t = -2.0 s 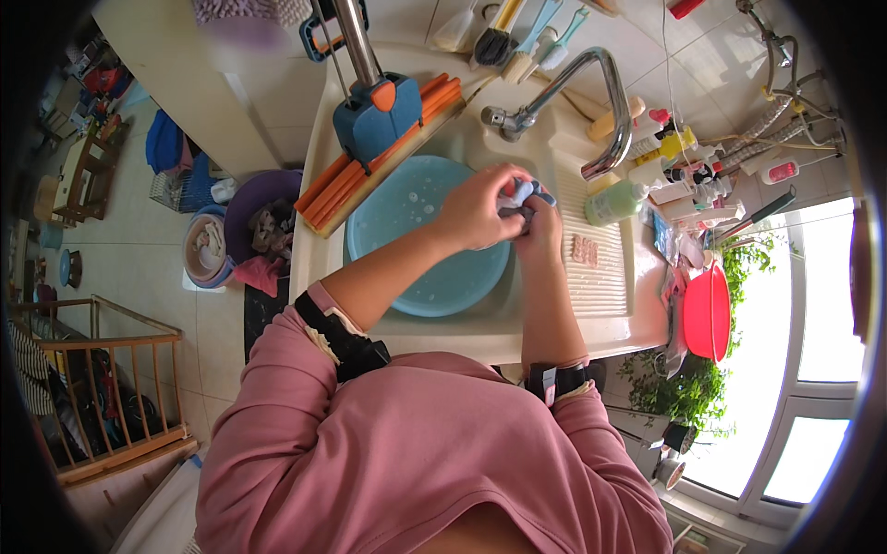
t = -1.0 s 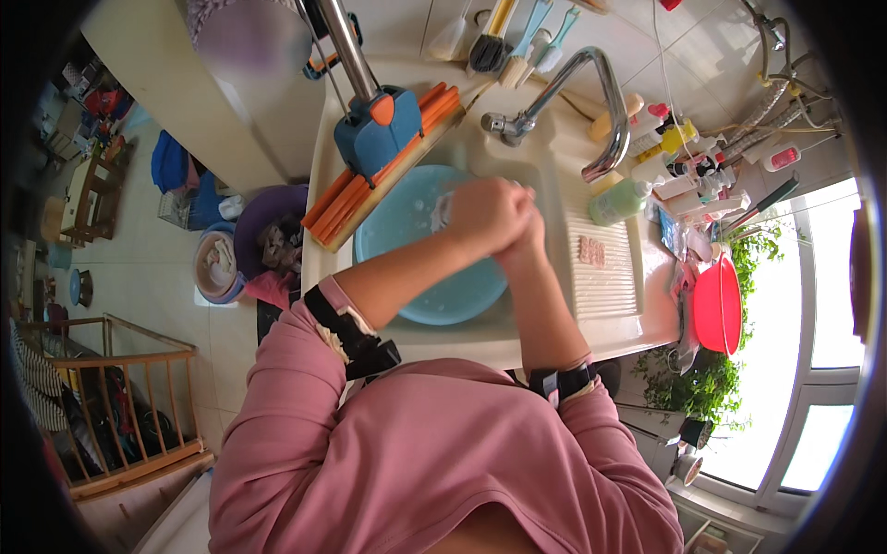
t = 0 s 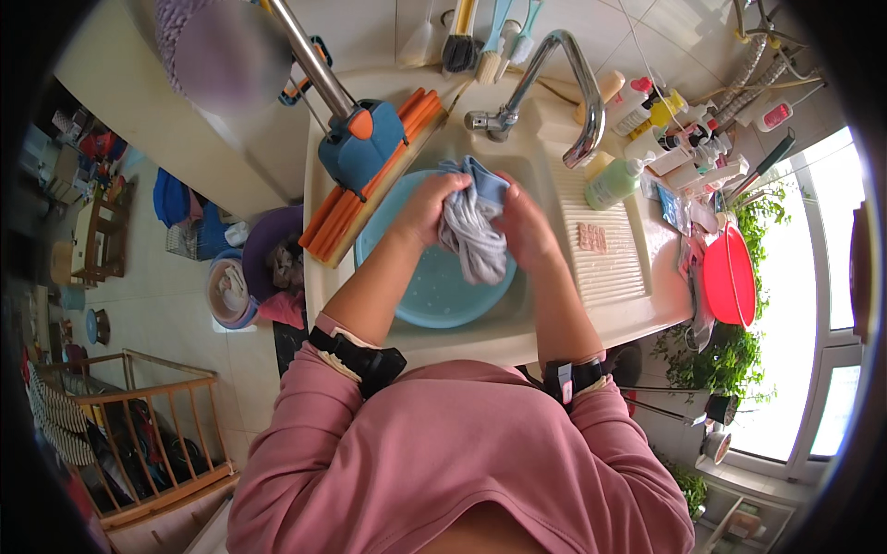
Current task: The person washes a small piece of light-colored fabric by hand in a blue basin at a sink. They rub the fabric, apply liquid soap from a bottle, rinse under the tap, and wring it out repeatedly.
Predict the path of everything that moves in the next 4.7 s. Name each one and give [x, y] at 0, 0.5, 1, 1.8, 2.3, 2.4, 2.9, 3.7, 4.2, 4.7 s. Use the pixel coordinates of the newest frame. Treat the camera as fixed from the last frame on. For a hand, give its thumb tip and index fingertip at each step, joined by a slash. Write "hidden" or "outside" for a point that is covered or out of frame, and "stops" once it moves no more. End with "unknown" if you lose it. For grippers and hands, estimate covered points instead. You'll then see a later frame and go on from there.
light grey underwear with blue waistband: [474, 219] [481, 194] [467, 132] [469, 198] [482, 176] [474, 164] [457, 210] [475, 228] [471, 209] [442, 230]
left hand: [465, 178]/[478, 181] [485, 171]/[478, 151] [420, 104]/[442, 95] [495, 103]/[501, 85] [499, 97]/[487, 74] [480, 82]/[476, 67] [494, 88]/[497, 72] [537, 98]/[534, 87] [480, 75]/[495, 87] [435, 149]/[450, 151]
right hand: [512, 189]/[492, 181] [493, 169]/[472, 170] [517, 111]/[498, 113] [511, 98]/[477, 96] [498, 111]/[465, 102] [509, 106]/[467, 96] [515, 115]/[482, 97] [542, 114]/[500, 102] [481, 170]/[465, 144] [449, 188]/[443, 198]

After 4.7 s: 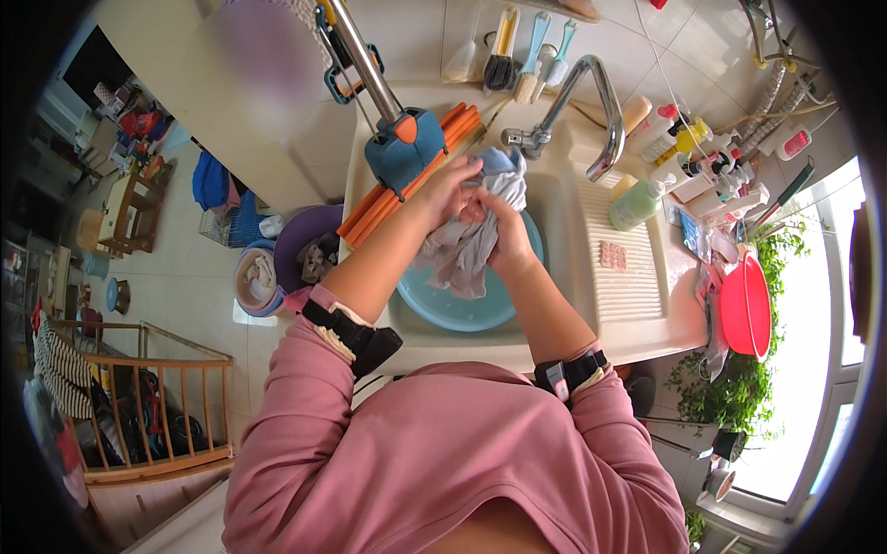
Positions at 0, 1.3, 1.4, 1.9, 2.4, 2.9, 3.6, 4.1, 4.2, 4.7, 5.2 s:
light grey underwear with blue waistband: [473, 233] [525, 200] [521, 177] [532, 207] [511, 201] [518, 191] [509, 214] [537, 219] [531, 218] [522, 190] [518, 219]
left hand: [472, 158]/[486, 162] [523, 164]/[522, 145] [527, 181]/[531, 159] [531, 214]/[543, 186] [509, 173]/[505, 141] [501, 190]/[505, 171] [501, 245]/[500, 209] [515, 262]/[514, 227] [524, 262]/[517, 238] [532, 231]/[550, 204] [513, 241]/[520, 205]
right hand: [482, 194]/[476, 202] [525, 185]/[497, 168] [536, 185]/[511, 168] [544, 190]/[516, 172] [526, 195]/[503, 179] [529, 188]/[505, 180] [542, 192]/[521, 175] [564, 191]/[548, 188] [548, 192]/[537, 194] [538, 197]/[518, 179] [543, 193]/[520, 179]

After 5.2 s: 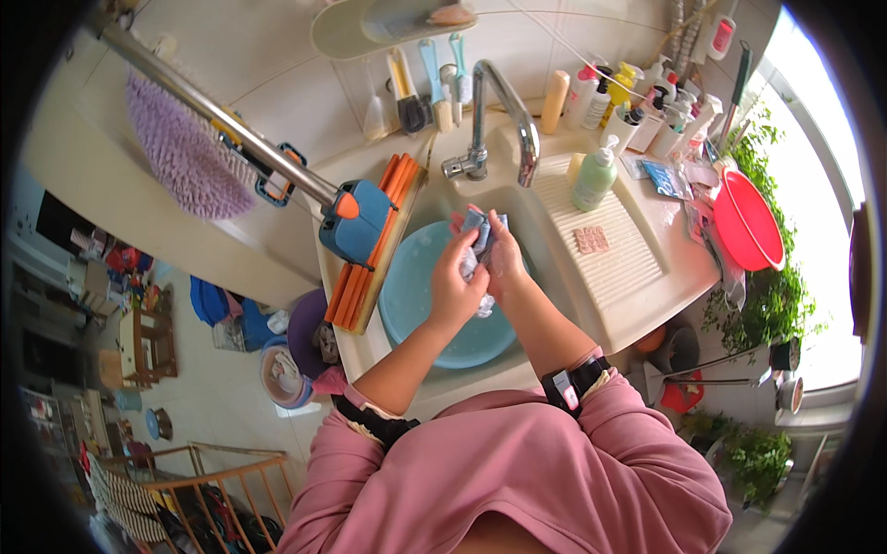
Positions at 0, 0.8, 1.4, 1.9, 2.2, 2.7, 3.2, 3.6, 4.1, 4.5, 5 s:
light grey underwear with blue waistband: [480, 247] [547, 229] [575, 185] [574, 184] [571, 184] [571, 186] [569, 180] [555, 178] [551, 183] [553, 185] [570, 186]
left hand: [482, 269]/[475, 233] [531, 205]/[538, 213] [605, 182]/[601, 156] [600, 133]/[595, 137] [601, 143]/[606, 146] [593, 141]/[598, 138] [601, 143]/[599, 146] [596, 141]/[595, 148] [586, 137]/[580, 139] [588, 134]/[577, 135] [617, 104]/[594, 97]
right hand: [494, 212]/[469, 208] [572, 201]/[552, 192] [580, 181]/[559, 172] [580, 179]/[555, 176] [573, 179]/[559, 173] [569, 184]/[562, 177] [566, 185]/[562, 171] [557, 181]/[546, 168] [557, 189]/[545, 171] [552, 185]/[546, 173] [571, 191]/[563, 166]

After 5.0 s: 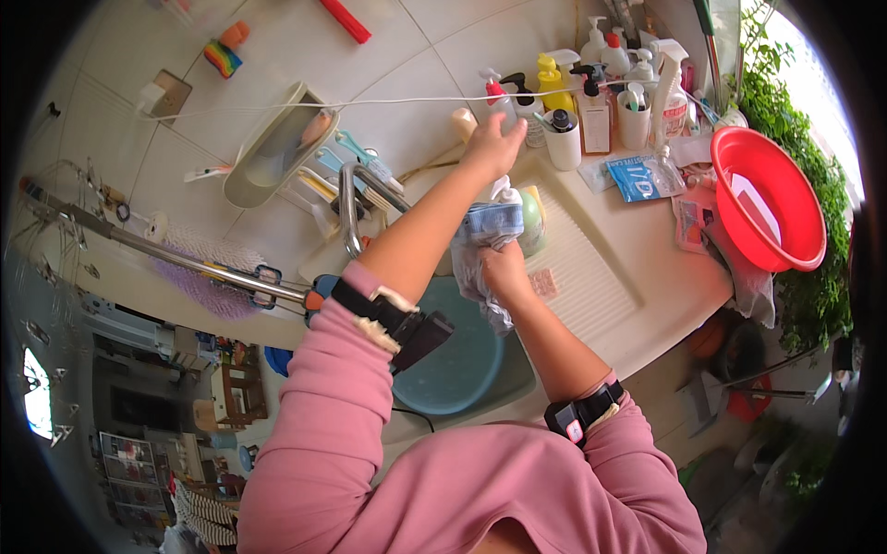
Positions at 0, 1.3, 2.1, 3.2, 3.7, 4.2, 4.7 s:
light grey underwear with blue waistband: [482, 244] [448, 307] [390, 355] [367, 349] [373, 370] [366, 322] [361, 325]
left hand: [521, 123]/[504, 121] [415, 287]/[452, 282] [349, 337]/[366, 323] [348, 303]/[338, 271] [349, 311]/[344, 278] [317, 289]/[336, 269] [307, 311]/[323, 281]
right hand: [483, 250]/[472, 225] [446, 302]/[438, 284] [395, 301]/[390, 304] [364, 294]/[354, 285] [354, 285]/[344, 282] [381, 308]/[382, 295] [389, 296]/[379, 282]

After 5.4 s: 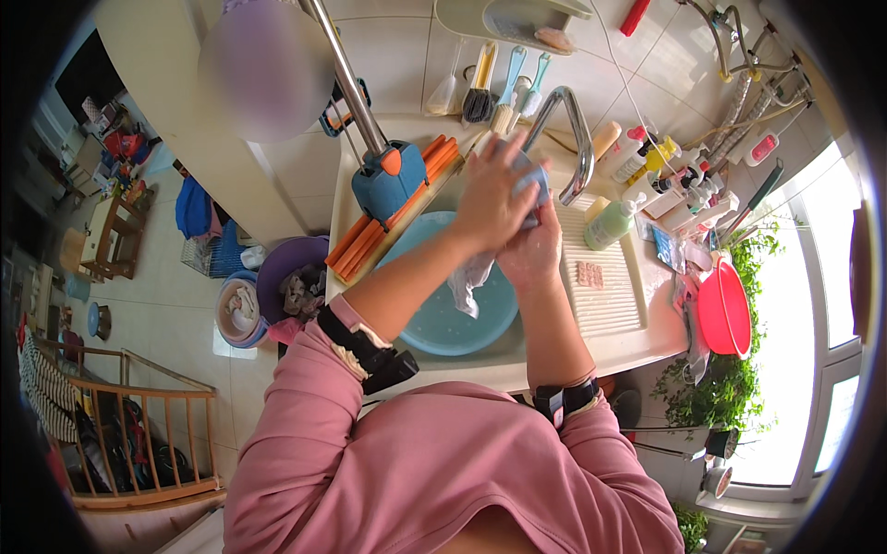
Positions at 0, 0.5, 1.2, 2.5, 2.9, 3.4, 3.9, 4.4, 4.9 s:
light grey underwear with blue waistband: [491, 244] [485, 228] [505, 217] [477, 272] [481, 260] [489, 248] [489, 271] [465, 280] [482, 222]
left hand: [539, 198]/[544, 163] [471, 148]/[502, 152] [524, 216]/[486, 164] [530, 173]/[528, 144] [534, 151]/[536, 133] [530, 133]/[532, 145] [566, 210]/[548, 213] [553, 177]/[531, 189] [498, 118]/[486, 149]
right hand: [548, 195]/[520, 172] [515, 209]/[512, 197] [537, 171]/[516, 166] [537, 188]/[517, 162] [535, 191]/[511, 169] [536, 179]/[515, 166] [560, 177]/[537, 165] [533, 175]/[502, 171] [508, 182]/[499, 176]

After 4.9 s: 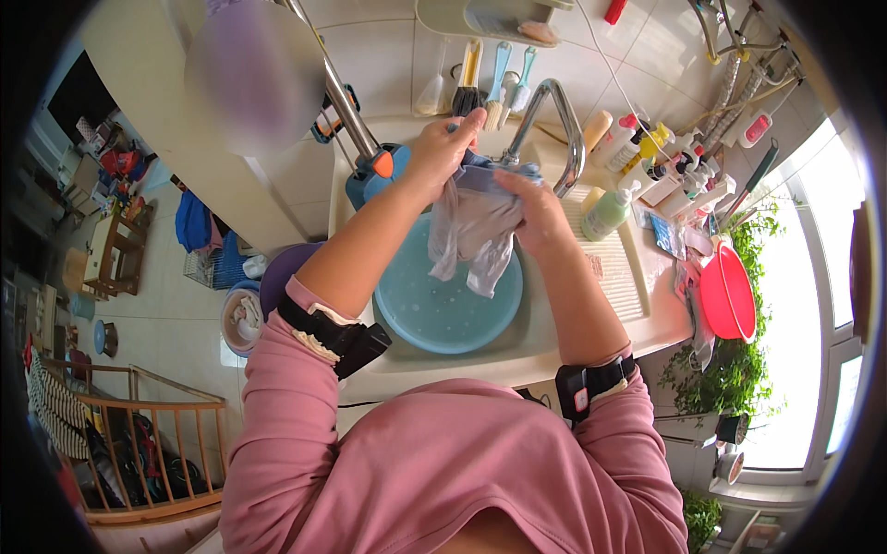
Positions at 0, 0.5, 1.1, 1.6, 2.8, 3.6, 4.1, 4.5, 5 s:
light grey underwear with blue waistband: [475, 219] [466, 240] [487, 259] [462, 230] [457, 278] [478, 232] [501, 164] [461, 170] [466, 184]
left hand: [484, 114]/[474, 146] [456, 182]/[450, 168] [535, 169]/[503, 173] [498, 122]/[487, 149] [523, 183]/[538, 171] [498, 100]/[517, 116] [530, 310]/[535, 302] [599, 298]/[602, 287] [618, 290]/[617, 281]
right hand: [498, 177]/[489, 172] [498, 196]/[492, 176] [515, 147]/[494, 155] [498, 150]/[480, 153] [512, 153]/[490, 145] [497, 141]/[478, 143] [517, 70]/[507, 68] [489, 90]/[479, 87] [505, 105]/[492, 100]

